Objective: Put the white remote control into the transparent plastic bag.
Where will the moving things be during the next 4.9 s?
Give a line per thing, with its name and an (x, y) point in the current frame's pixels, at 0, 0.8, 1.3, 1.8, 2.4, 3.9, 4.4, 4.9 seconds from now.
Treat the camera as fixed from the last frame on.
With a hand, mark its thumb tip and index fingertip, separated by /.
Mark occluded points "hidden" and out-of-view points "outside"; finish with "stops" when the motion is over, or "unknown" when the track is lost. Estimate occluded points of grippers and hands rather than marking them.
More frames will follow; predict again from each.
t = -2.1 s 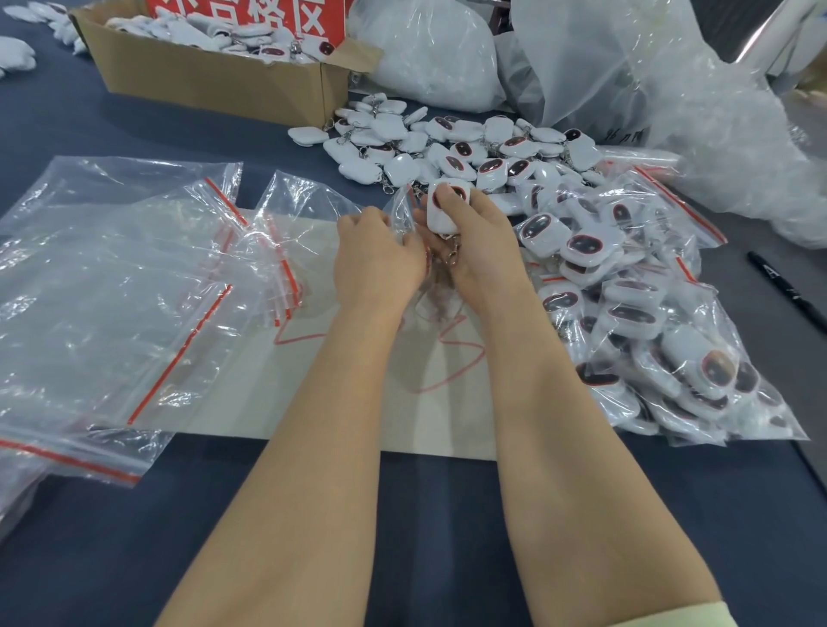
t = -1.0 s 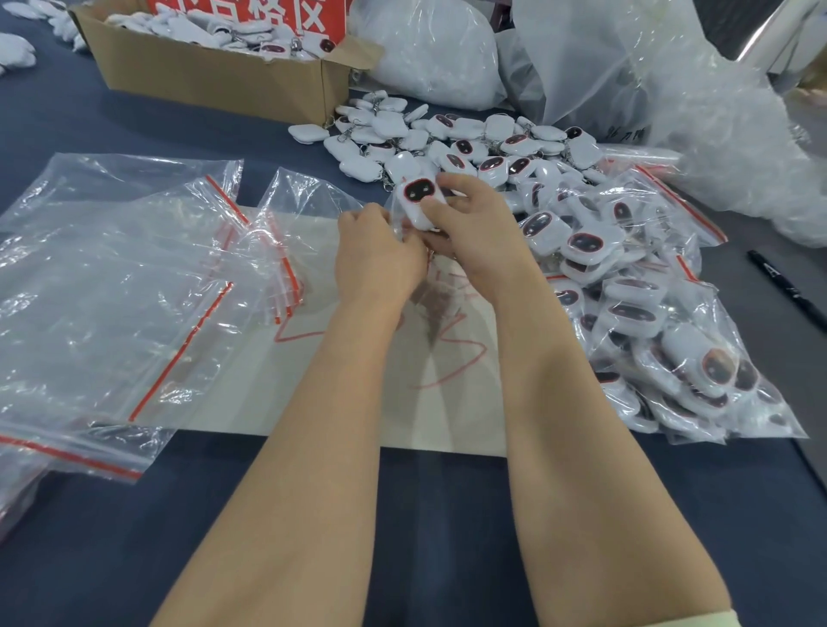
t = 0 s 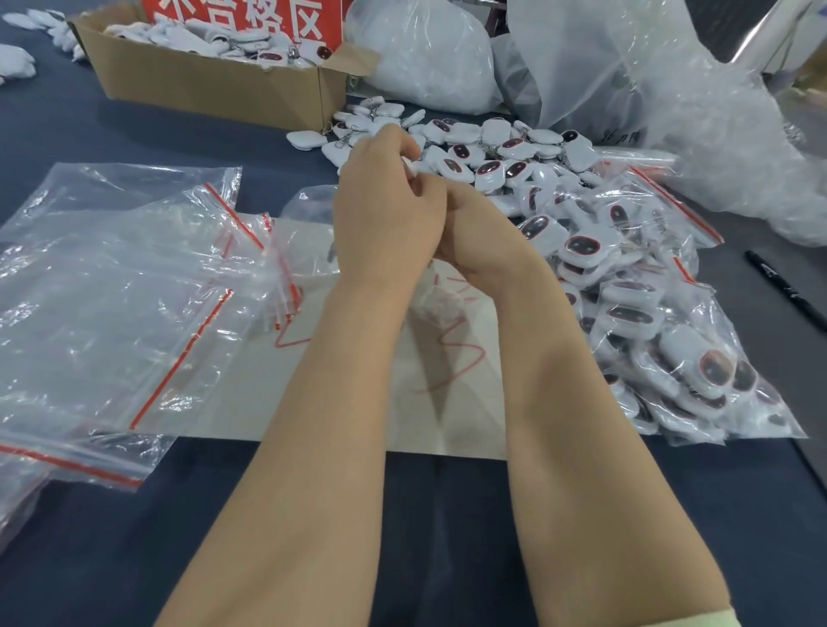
white keychain remote: (381, 237) (329, 277) (330, 279) (328, 276) stops
white keychain remote: hidden (494, 201) (494, 201) (494, 201) (426, 217) (456, 191) (451, 204) (453, 206)
left hand: (415, 168)/(414, 147) (410, 230)/(405, 230) (409, 229)/(404, 230) (407, 229)/(402, 232) stops
right hand: (417, 226)/(390, 213) (453, 206)/(483, 205) (474, 190)/(504, 197) (458, 204)/(487, 200) (449, 209)/(434, 187) (454, 195)/(444, 193) (440, 198)/(437, 192) (451, 194)/(443, 190)

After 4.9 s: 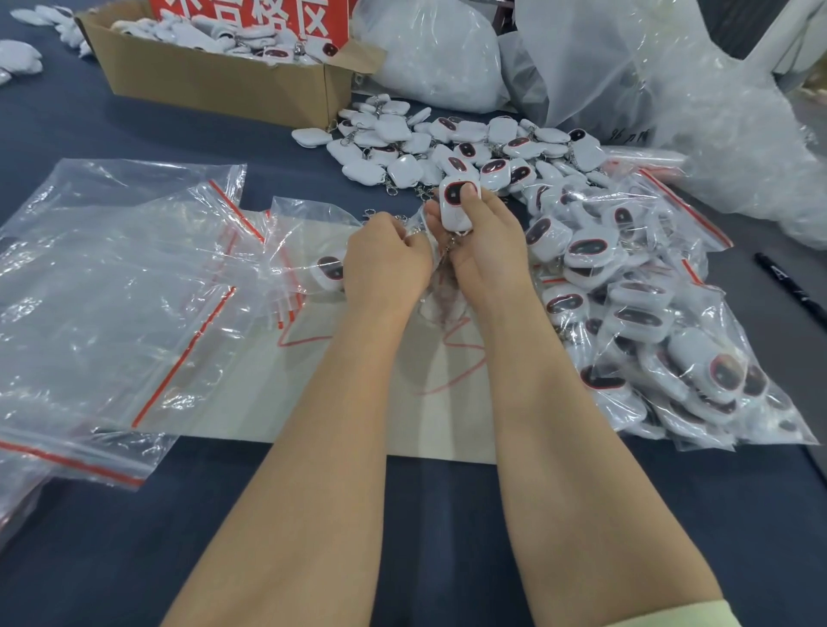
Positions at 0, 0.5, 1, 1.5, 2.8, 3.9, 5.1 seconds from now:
white keychain remote: (459, 204) (458, 206) (456, 207) (447, 190) hidden hidden hidden
white keychain remote: hidden hidden hidden hidden (462, 173) (457, 204) (456, 202)
left hand: (406, 227)/(403, 230) (408, 227)/(405, 232) (407, 228)/(404, 233) (407, 225)/(404, 229) (420, 227)/(409, 220) (429, 214)/(414, 213) (429, 210)/(414, 215)
right hand: (457, 193)/(449, 188) (445, 196)/(444, 194) (459, 194)/(446, 193) (443, 205)/(451, 183) (444, 187)/(454, 169) (442, 199)/(445, 198) (438, 200)/(446, 198)

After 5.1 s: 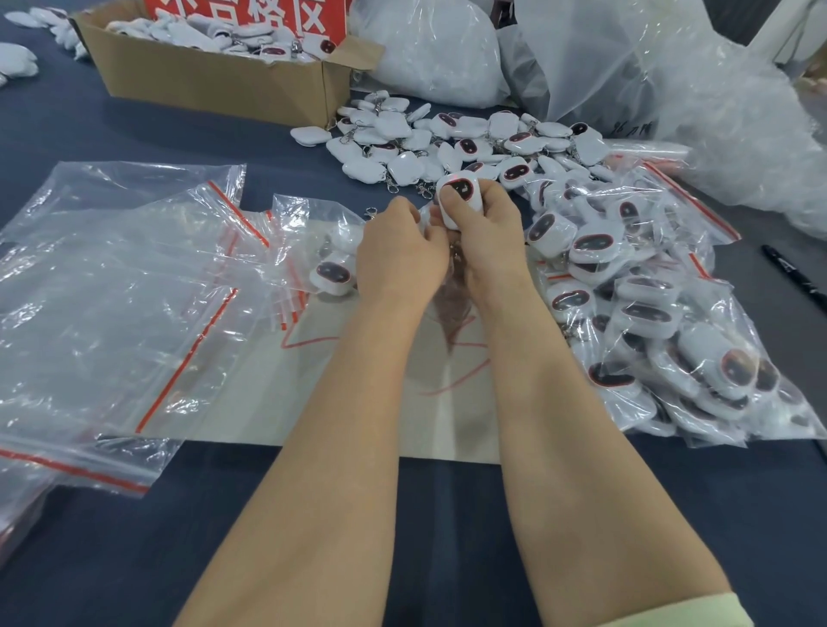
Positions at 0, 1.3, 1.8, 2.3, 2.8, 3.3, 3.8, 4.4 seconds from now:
transparent zip bag with red seal: (339, 249) (312, 239) (319, 244) (331, 251) (343, 252) stops
white keychain remote: (406, 168) (406, 168) (400, 168) (462, 149) (491, 206) (468, 203) (458, 203) (455, 188)
left hand: (431, 207)/(416, 212) (394, 226)/(397, 233) (407, 217)/(404, 219) (425, 230)/(410, 217) (442, 245)/(421, 229) (442, 238)/(423, 226) (438, 230)/(421, 226) (426, 228)/(414, 214)
right hand: (440, 197)/(448, 195) (410, 107)/(404, 82) (392, 196)/(387, 172) (460, 150)/(460, 132) (515, 189)/(467, 196) (452, 191)/(454, 191) (467, 191)/(445, 194) (451, 196)/(457, 185)

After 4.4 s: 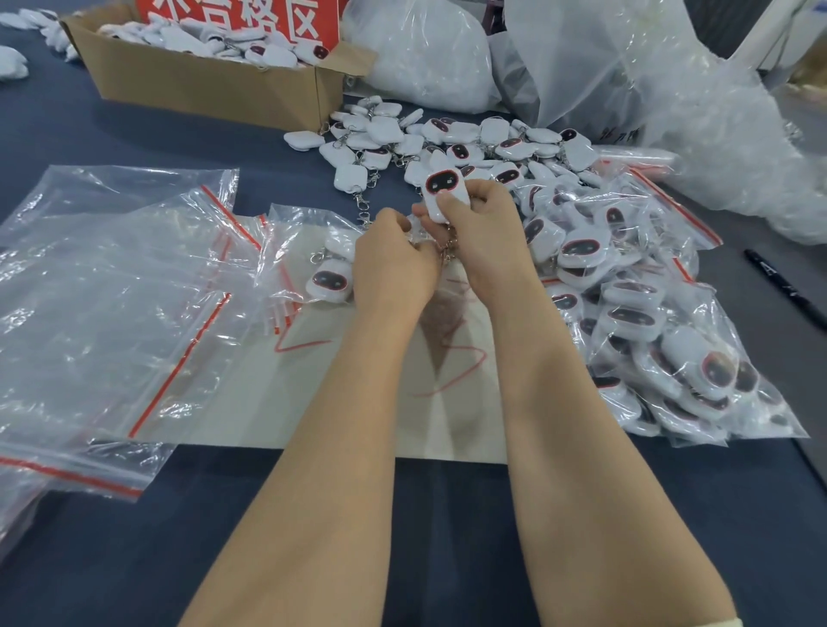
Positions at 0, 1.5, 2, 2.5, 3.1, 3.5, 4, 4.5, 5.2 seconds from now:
transparent zip bag with red seal: (333, 259) (274, 256) (282, 255) (333, 262) stops
white keychain remote: (350, 178) hidden (413, 176) (443, 221) (460, 206) (466, 175) (461, 193) (463, 200) (469, 200)
left hand: (418, 233)/(406, 218) (342, 171)/(338, 172) (352, 167)/(355, 169) (420, 224)/(406, 228) (431, 230)/(417, 231) (440, 256)/(429, 245) (443, 241)/(432, 246) stops
right hand: (442, 201)/(448, 190) (341, 208)/(345, 183) (428, 165)/(430, 187) (484, 197)/(470, 197) (467, 208)/(473, 180) (457, 183)/(469, 179) (458, 181)/(450, 185) (465, 190)/(454, 187) (458, 187)/(457, 186)

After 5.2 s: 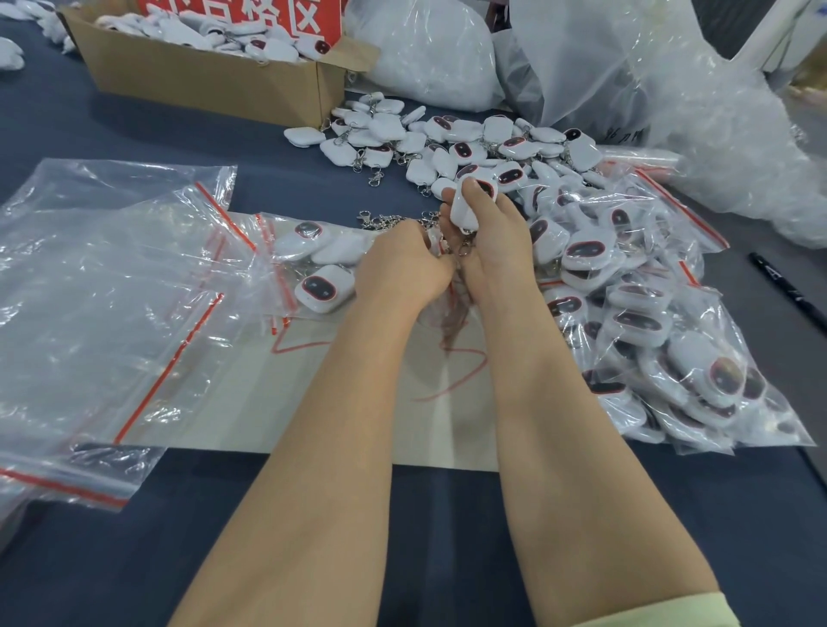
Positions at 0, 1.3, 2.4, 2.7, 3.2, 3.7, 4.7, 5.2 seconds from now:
transparent zip bag with red seal: (339, 264) (332, 263) (333, 263) (335, 261) (333, 262) (331, 261) (308, 262) (338, 263)
white keychain remote: (473, 200) (439, 200) hidden hidden hidden hidden hidden hidden
white keychain remote: hidden hidden (470, 176) (474, 183) (466, 196) (460, 194) hidden hidden
left hand: (446, 246)/(431, 245) (412, 208)/(413, 210) (428, 199)/(427, 194) (427, 202)/(426, 192) (428, 200)/(430, 195) (427, 200)/(432, 196) (428, 144)/(438, 135) (426, 202)/(436, 195)
right hand: (461, 186)/(461, 185) (439, 195)/(461, 184) (449, 197)/(455, 183) (471, 177)/(470, 175) (448, 183)/(447, 182) (456, 186)/(435, 182) (430, 187)/(421, 185) (473, 207)/(462, 177)

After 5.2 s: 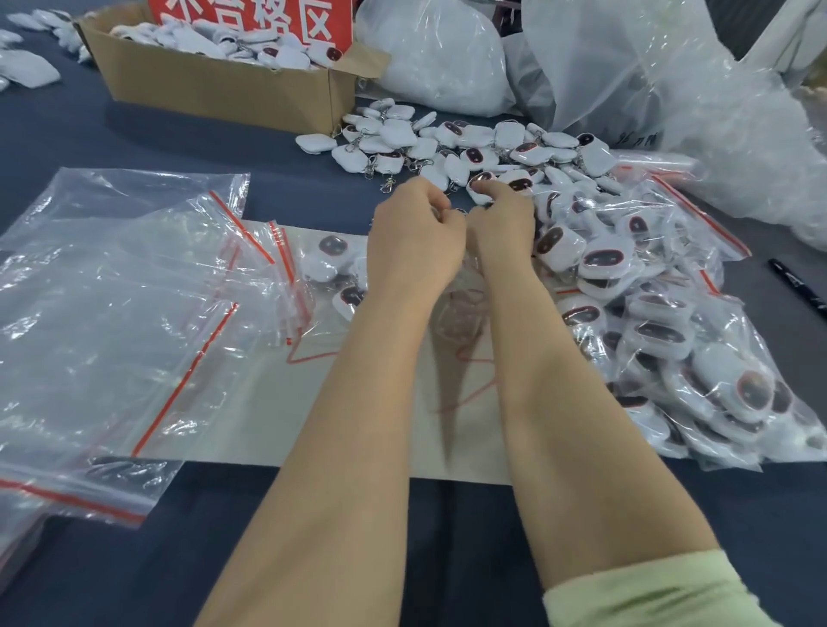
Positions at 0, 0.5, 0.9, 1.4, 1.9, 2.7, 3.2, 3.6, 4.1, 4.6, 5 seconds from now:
white keychain remote: hidden hidden hidden hidden hidden hidden hidden (501, 180) (511, 178) (484, 217) (480, 201)
left hand: (441, 210)/(451, 203) (444, 211)/(454, 207) (441, 205)/(450, 200) (443, 204)/(451, 201) (444, 207)/(452, 202) (428, 167)/(428, 153) (438, 185)/(451, 182) (449, 209)/(459, 207) (446, 208)/(458, 205) (444, 205)/(454, 202) (442, 204)/(453, 199)
right hand: (486, 214)/(475, 184) (484, 186)/(481, 191) (470, 214)/(489, 207) (473, 183)/(472, 184) (482, 189)/(461, 189) (449, 194)/(460, 202) (481, 186)/(461, 166) (474, 214)/(482, 190) (481, 157)/(481, 181) (485, 184)/(472, 206) (462, 190)/(460, 195)

